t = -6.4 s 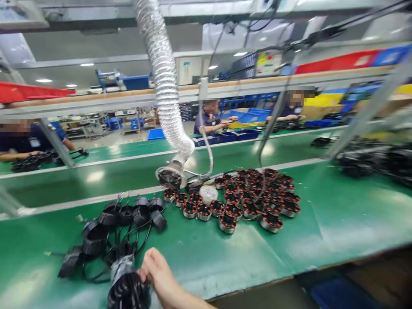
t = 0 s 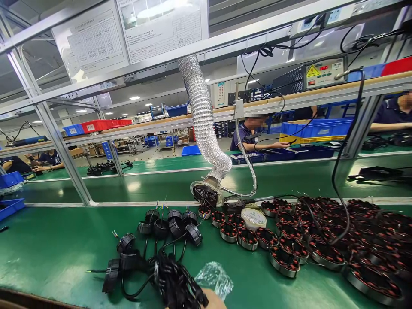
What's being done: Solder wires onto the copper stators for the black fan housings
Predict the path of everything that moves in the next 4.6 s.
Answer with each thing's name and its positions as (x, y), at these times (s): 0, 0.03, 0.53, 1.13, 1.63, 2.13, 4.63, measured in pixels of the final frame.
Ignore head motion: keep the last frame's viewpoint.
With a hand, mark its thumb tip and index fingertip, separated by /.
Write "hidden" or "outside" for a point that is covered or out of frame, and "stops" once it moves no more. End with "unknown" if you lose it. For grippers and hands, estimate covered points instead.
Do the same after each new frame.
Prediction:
bundle of black fan housings with cables: hidden hidden hidden (159, 269) (122, 253) (96, 242) (114, 218)
clear plastic wrap: hidden hidden hidden (194, 259) (126, 259) (94, 279) (153, 197)

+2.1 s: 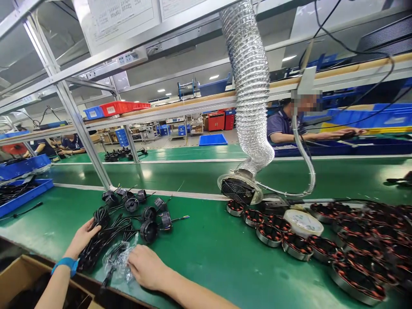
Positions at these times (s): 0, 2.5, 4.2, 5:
bundle of black fan housings with cables: (119, 227) (141, 209) (122, 219) (111, 227)
clear plastic wrap: (120, 263) (182, 187) (137, 178) (137, 178)
soldering iron: (297, 201) (297, 201) (381, 272) (383, 274)
left hand: (101, 224)/(97, 217) (170, 174)/(176, 175) (128, 225)/(126, 226) (147, 225)/(150, 216)
right hand: (129, 267)/(131, 266) (330, 201)/(337, 198) (366, 242)/(359, 228) (363, 247)/(365, 233)

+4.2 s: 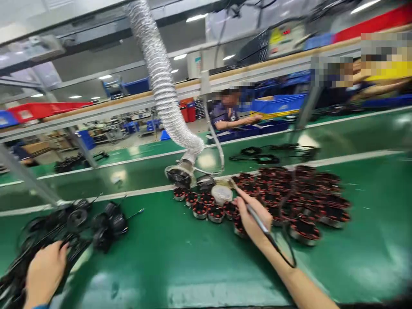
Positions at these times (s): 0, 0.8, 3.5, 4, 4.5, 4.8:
bundle of black fan housings with cables: (58, 240) (44, 254) (69, 217) (69, 218) hidden hidden
soldering iron: (254, 215) (249, 217) hidden hidden (247, 194) (247, 193)
left hand: (66, 244)/(66, 246) (94, 236)/(98, 226) (97, 216)/(99, 211) (101, 214)/(92, 209) (170, 161)/(171, 150) (247, 118)/(254, 99)

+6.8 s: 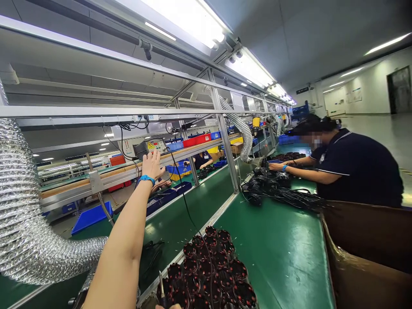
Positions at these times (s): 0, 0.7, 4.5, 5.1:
left hand: (165, 167)/(160, 152) (165, 178)/(162, 161) unknown

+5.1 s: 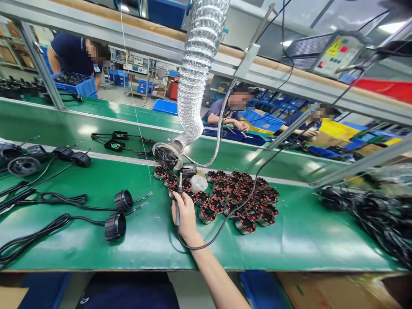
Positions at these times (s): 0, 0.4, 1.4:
soldering iron: (178, 204) (176, 200) (163, 201)
copper-wound stator: (175, 191) (171, 193) (162, 198)
right hand: (175, 202)/(172, 192) (177, 200)/(169, 188) (152, 201)/(157, 189)

